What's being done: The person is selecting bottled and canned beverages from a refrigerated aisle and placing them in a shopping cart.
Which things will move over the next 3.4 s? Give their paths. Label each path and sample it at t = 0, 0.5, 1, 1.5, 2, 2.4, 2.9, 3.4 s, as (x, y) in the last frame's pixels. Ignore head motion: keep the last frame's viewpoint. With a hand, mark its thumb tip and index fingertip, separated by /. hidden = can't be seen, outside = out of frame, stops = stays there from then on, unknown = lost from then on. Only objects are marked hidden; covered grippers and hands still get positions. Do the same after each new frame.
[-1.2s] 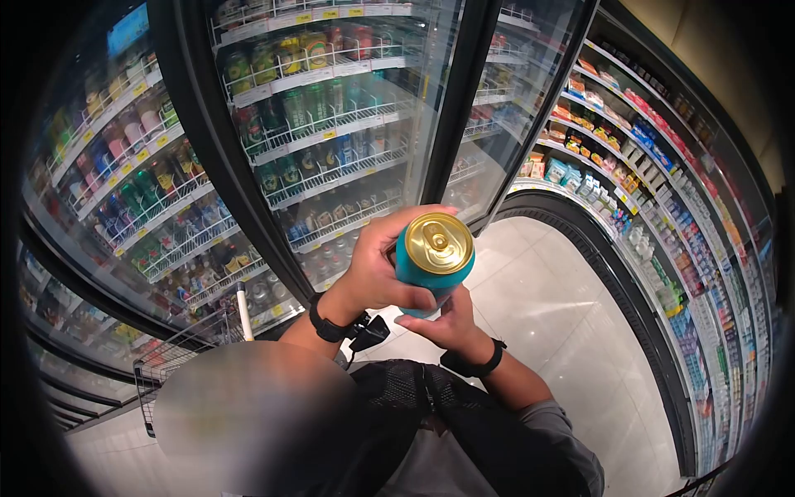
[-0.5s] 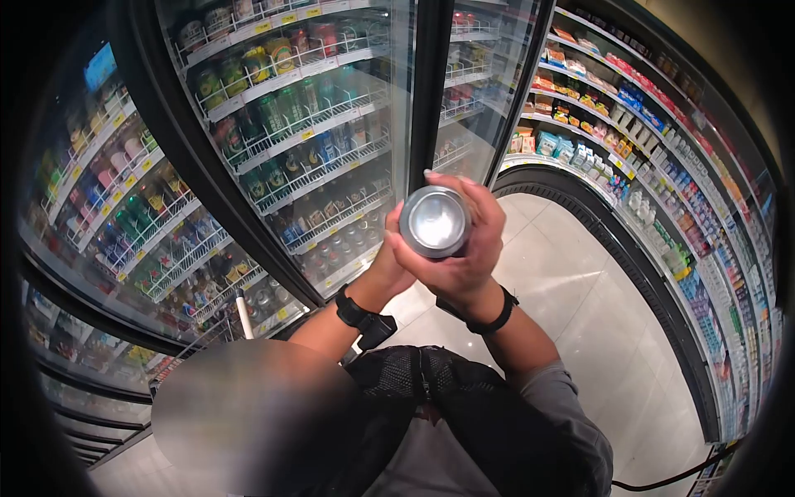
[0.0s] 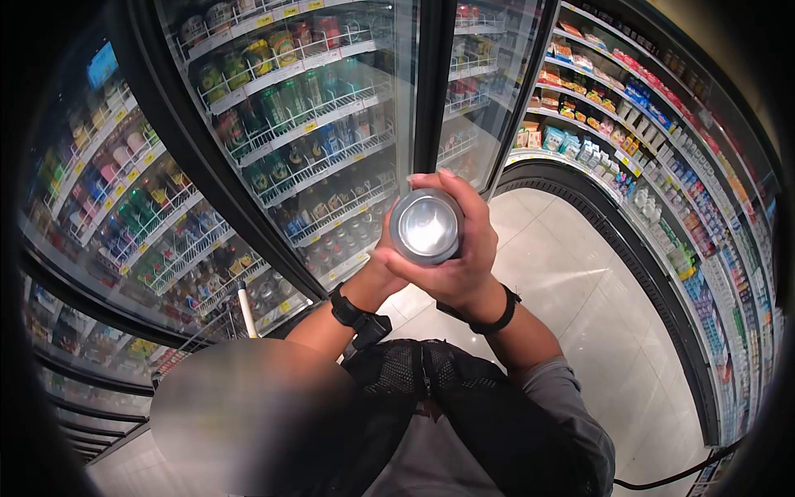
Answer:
teal beverage can with gold top: (426, 227) (437, 249) (430, 225) (407, 254) (319, 204) (225, 231) (226, 363) (208, 416)
left hand: (413, 198)/(462, 210) (404, 199)/(449, 210) (400, 227)/(444, 229) (388, 210)/(424, 212) (310, 195)/(345, 196) (218, 212)/(250, 213) (206, 374)/(221, 378) (204, 413)/(195, 430)
right hand: (383, 243)/(453, 164) (386, 272)/(440, 204) (383, 245)/(435, 178) (358, 269)/(402, 205) (270, 220)/(296, 164) (201, 255)/(191, 204) (239, 355)/(211, 337) (257, 359)/(253, 353)

